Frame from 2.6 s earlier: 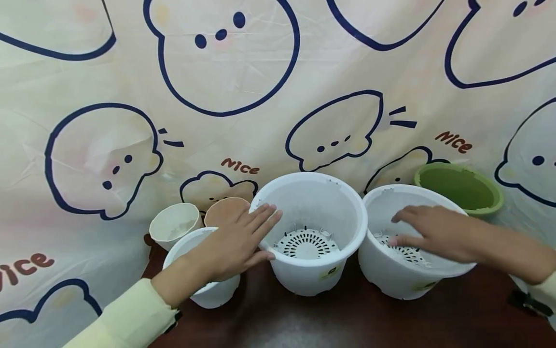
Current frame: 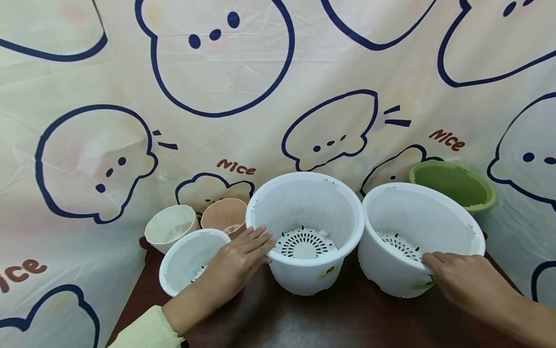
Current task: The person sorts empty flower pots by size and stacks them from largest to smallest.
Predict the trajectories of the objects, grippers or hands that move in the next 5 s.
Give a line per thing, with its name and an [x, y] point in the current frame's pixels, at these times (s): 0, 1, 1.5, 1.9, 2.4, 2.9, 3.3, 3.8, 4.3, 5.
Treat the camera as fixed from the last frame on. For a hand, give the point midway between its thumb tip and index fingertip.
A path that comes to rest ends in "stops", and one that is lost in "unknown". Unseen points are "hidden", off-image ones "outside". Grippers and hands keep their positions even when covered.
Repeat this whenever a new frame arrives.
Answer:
large white plastic flower pot: [417, 239] [430, 222] [438, 203] [442, 184] [448, 157] [436, 134] [420, 120] [391, 118] [363, 128] [334, 148]
right hand: [425, 275] [436, 260] [439, 235] [455, 223] [461, 203] [450, 177] [436, 166] [411, 169] [386, 175] [357, 190]

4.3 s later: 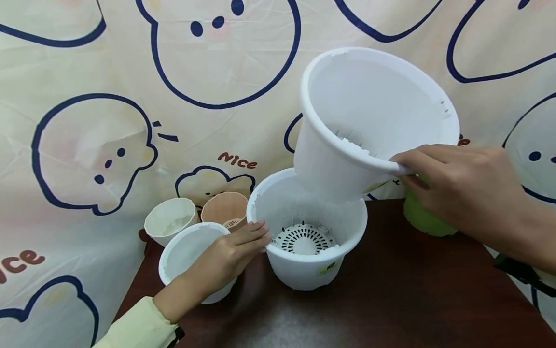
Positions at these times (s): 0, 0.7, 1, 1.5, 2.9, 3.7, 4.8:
large white plastic flower pot: [372, 124] [340, 143] [332, 151] [324, 157] [311, 194] [312, 205] [312, 208]
right hand: [394, 173] [363, 187] [356, 190] [349, 196] [330, 220] [332, 229] [332, 237]

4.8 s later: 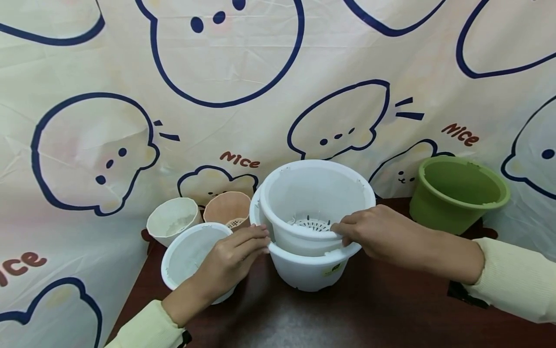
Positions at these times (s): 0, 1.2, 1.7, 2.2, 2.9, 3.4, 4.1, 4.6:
left hand: [264, 246] [262, 249] [263, 246] [266, 248] [276, 244] [275, 244] unknown
right hand: [337, 239] [327, 253] [325, 250] [327, 250] [400, 181] [450, 198] [457, 213] [456, 214]

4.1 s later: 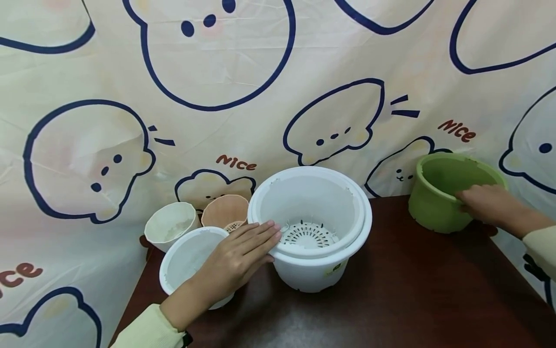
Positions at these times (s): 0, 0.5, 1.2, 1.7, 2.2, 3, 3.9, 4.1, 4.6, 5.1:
green plastic flower pot: [453, 192] [454, 193] [453, 194] [453, 195] [464, 182] [461, 163] [470, 135] [471, 131] [476, 119] [460, 109]
right hand: [455, 210] [455, 211] [454, 210] [456, 207] [461, 196] [458, 188] [471, 171] [474, 169] [474, 158] [458, 154]

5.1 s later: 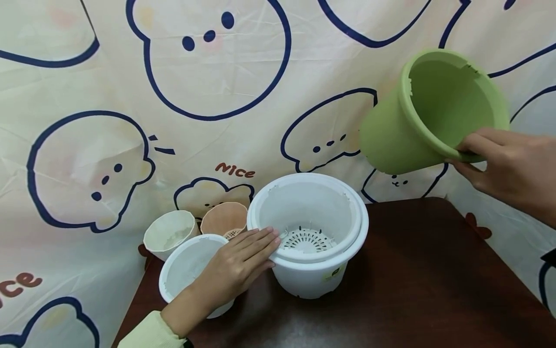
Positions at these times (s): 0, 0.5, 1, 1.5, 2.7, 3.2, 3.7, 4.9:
green plastic flower pot: [434, 114] [413, 114] [385, 118] [354, 133] [310, 190] [307, 203] [308, 209] [307, 215]
right hand: [446, 157] [438, 164] [406, 167] [378, 174] [333, 210] [325, 222] [322, 230] [318, 244]

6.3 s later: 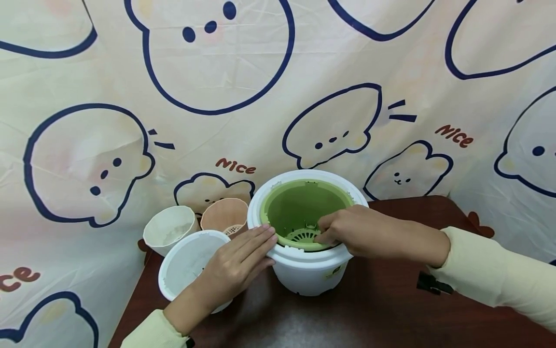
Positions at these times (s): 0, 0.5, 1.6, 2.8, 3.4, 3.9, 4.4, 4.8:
left hand: [270, 249] [273, 249] [273, 249] [272, 249] [211, 276] [191, 309] [191, 307] [189, 305]
right hand: [321, 245] [318, 246] [338, 242] [345, 238] stops

